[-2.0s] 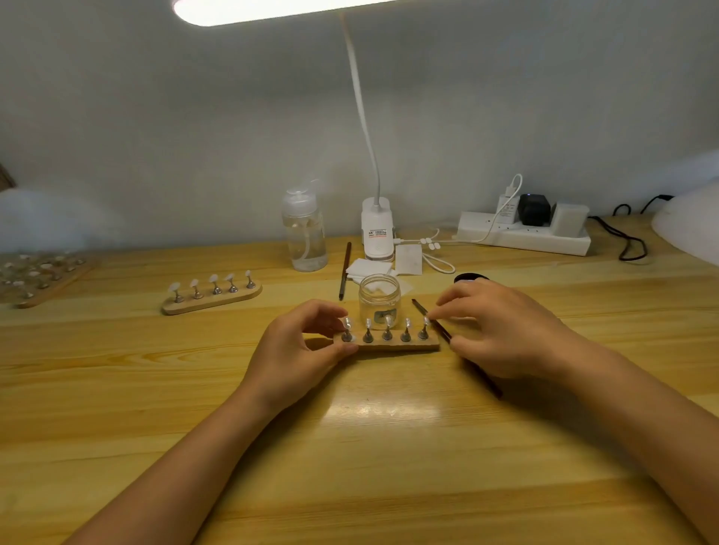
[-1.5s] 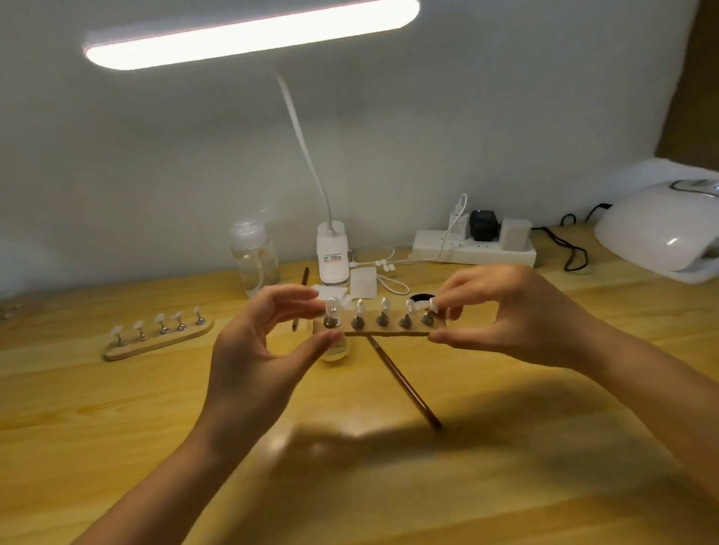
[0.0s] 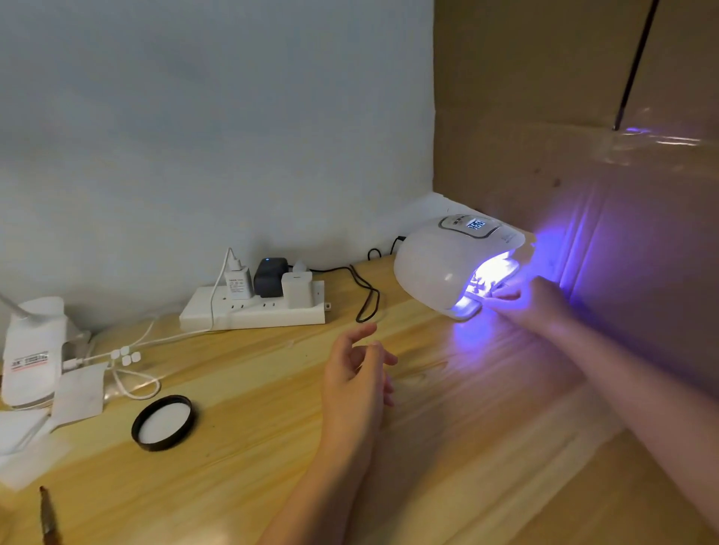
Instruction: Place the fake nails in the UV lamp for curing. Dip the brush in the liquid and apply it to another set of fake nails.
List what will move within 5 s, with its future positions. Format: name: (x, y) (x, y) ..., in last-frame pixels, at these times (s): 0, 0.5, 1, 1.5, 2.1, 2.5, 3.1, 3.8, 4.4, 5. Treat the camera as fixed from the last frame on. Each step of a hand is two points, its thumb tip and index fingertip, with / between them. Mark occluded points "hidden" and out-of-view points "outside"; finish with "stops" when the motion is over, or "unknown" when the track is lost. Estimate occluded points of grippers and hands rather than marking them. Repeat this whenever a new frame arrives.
copper-handled nail brush: (49, 524) (49, 524) (49, 524) (49, 524) (49, 524) (49, 524) outside outside outside outside
left hand: (375, 347)/(380, 326) (379, 348)/(382, 323) (382, 346)/(382, 322) (371, 345)/(375, 323) (377, 341)/(392, 341) outside outside outside outside unknown
right hand: (483, 300)/(497, 305) (485, 283)/(488, 287) (492, 280)/(491, 276) (477, 224)/(457, 215) (444, 217)/(437, 185) (189, 426)/(164, 417) outside outside outside outside

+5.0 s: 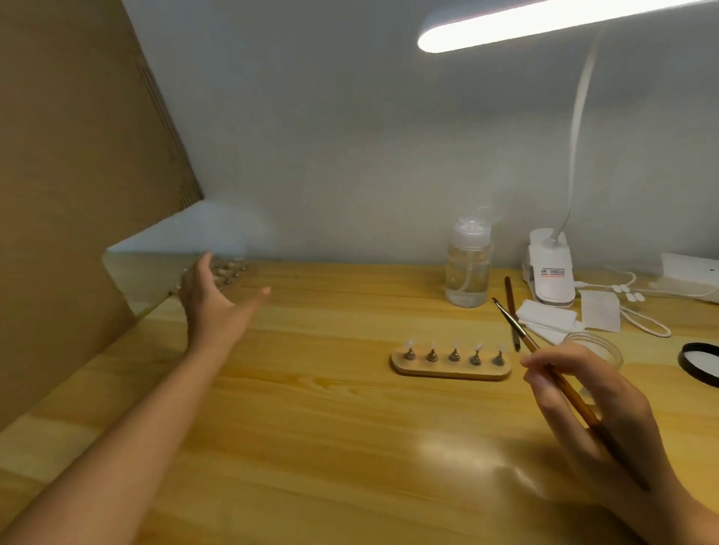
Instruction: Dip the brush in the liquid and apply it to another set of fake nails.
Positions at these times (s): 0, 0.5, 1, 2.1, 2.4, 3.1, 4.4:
oval wooden nail stand with five fake nails: (452, 363) (452, 363) (452, 363) (452, 363) (451, 367) (591, 437) (637, 443)
oval wooden nail stand with five fake nails: (233, 275) (233, 275) hidden (432, 338) stops
rectangular wooden nail stand with five fake nails: (203, 278) (203, 278) hidden (452, 320) stops
copper-handled nail brush: (568, 390) hidden hidden (623, 375) (687, 357) outside (707, 301)

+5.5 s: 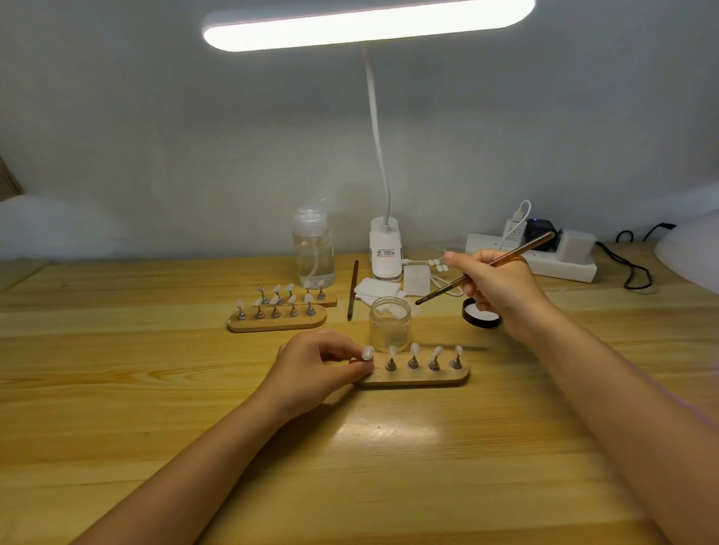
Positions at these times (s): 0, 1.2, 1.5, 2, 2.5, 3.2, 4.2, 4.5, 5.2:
copper-handled nail brush: (486, 266) (477, 386) (470, 380) (453, 382) (466, 391) (470, 388) (450, 380) (466, 385) (464, 384)
right hand: (442, 250)/(457, 271) (409, 332)/(404, 349) (430, 331)/(402, 363) (407, 339)/(390, 355) (420, 338)/(397, 370) (425, 333)/(397, 373) (412, 336)/(388, 355) (430, 335)/(399, 373) (424, 336)/(399, 374)

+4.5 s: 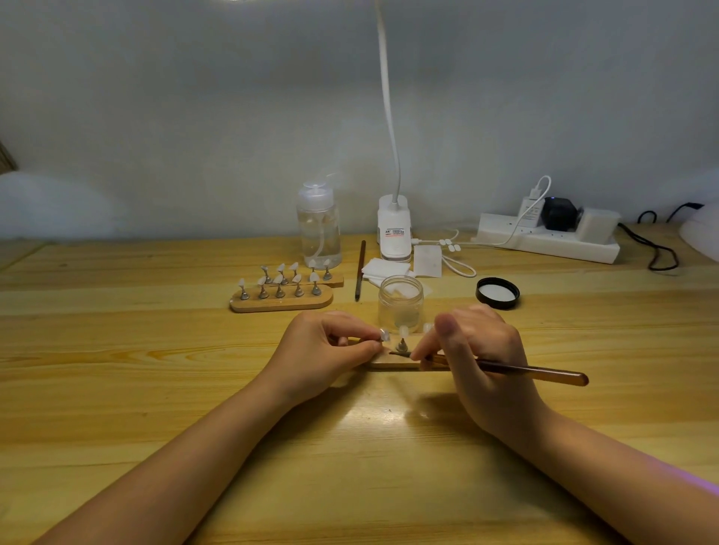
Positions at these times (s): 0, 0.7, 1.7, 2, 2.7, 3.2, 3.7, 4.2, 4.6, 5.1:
copper-handled nail brush: (489, 365) (486, 364) (473, 357) (477, 359) (478, 360) (470, 359) (487, 361) (485, 362) (469, 358) (485, 360)
right hand: (450, 310)/(413, 353) (443, 311)/(413, 354) (431, 309)/(403, 333) (435, 307)/(406, 341) (437, 307)/(406, 344) (428, 311)/(403, 335) (451, 311)/(415, 349) (440, 307)/(409, 349) (424, 311)/(400, 336) (444, 304)/(409, 340)

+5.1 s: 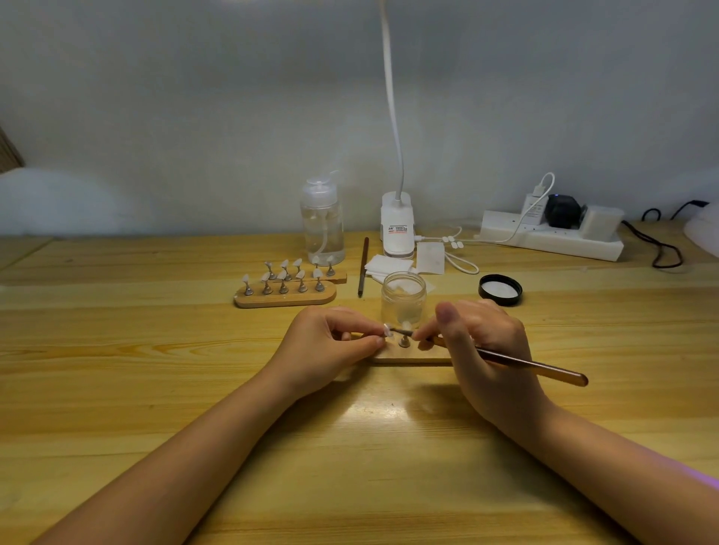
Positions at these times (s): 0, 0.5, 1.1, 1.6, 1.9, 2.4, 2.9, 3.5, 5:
right hand: (447, 299)/(412, 335) (441, 302)/(411, 341) (436, 302)/(408, 338) (463, 293)/(422, 329) (446, 298)/(409, 325) (435, 313)/(409, 349) (436, 305)/(405, 335) (423, 312)/(404, 334) (429, 317)/(413, 342)

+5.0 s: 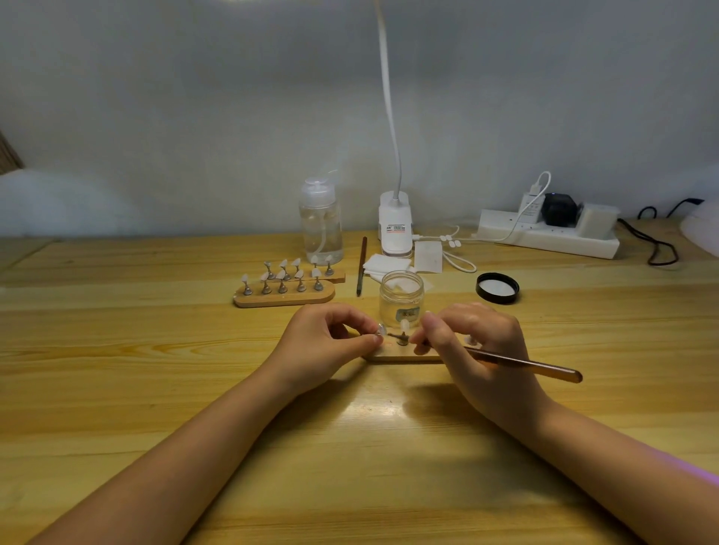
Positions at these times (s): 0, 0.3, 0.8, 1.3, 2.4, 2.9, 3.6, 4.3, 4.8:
right hand: (426, 315)/(411, 340) (417, 315)/(405, 337) (421, 308)/(403, 325) (445, 305)/(413, 338) (426, 311)/(399, 348) (435, 300)/(406, 324) (431, 305)/(404, 333) (424, 303)/(399, 324) (431, 305)/(408, 342)

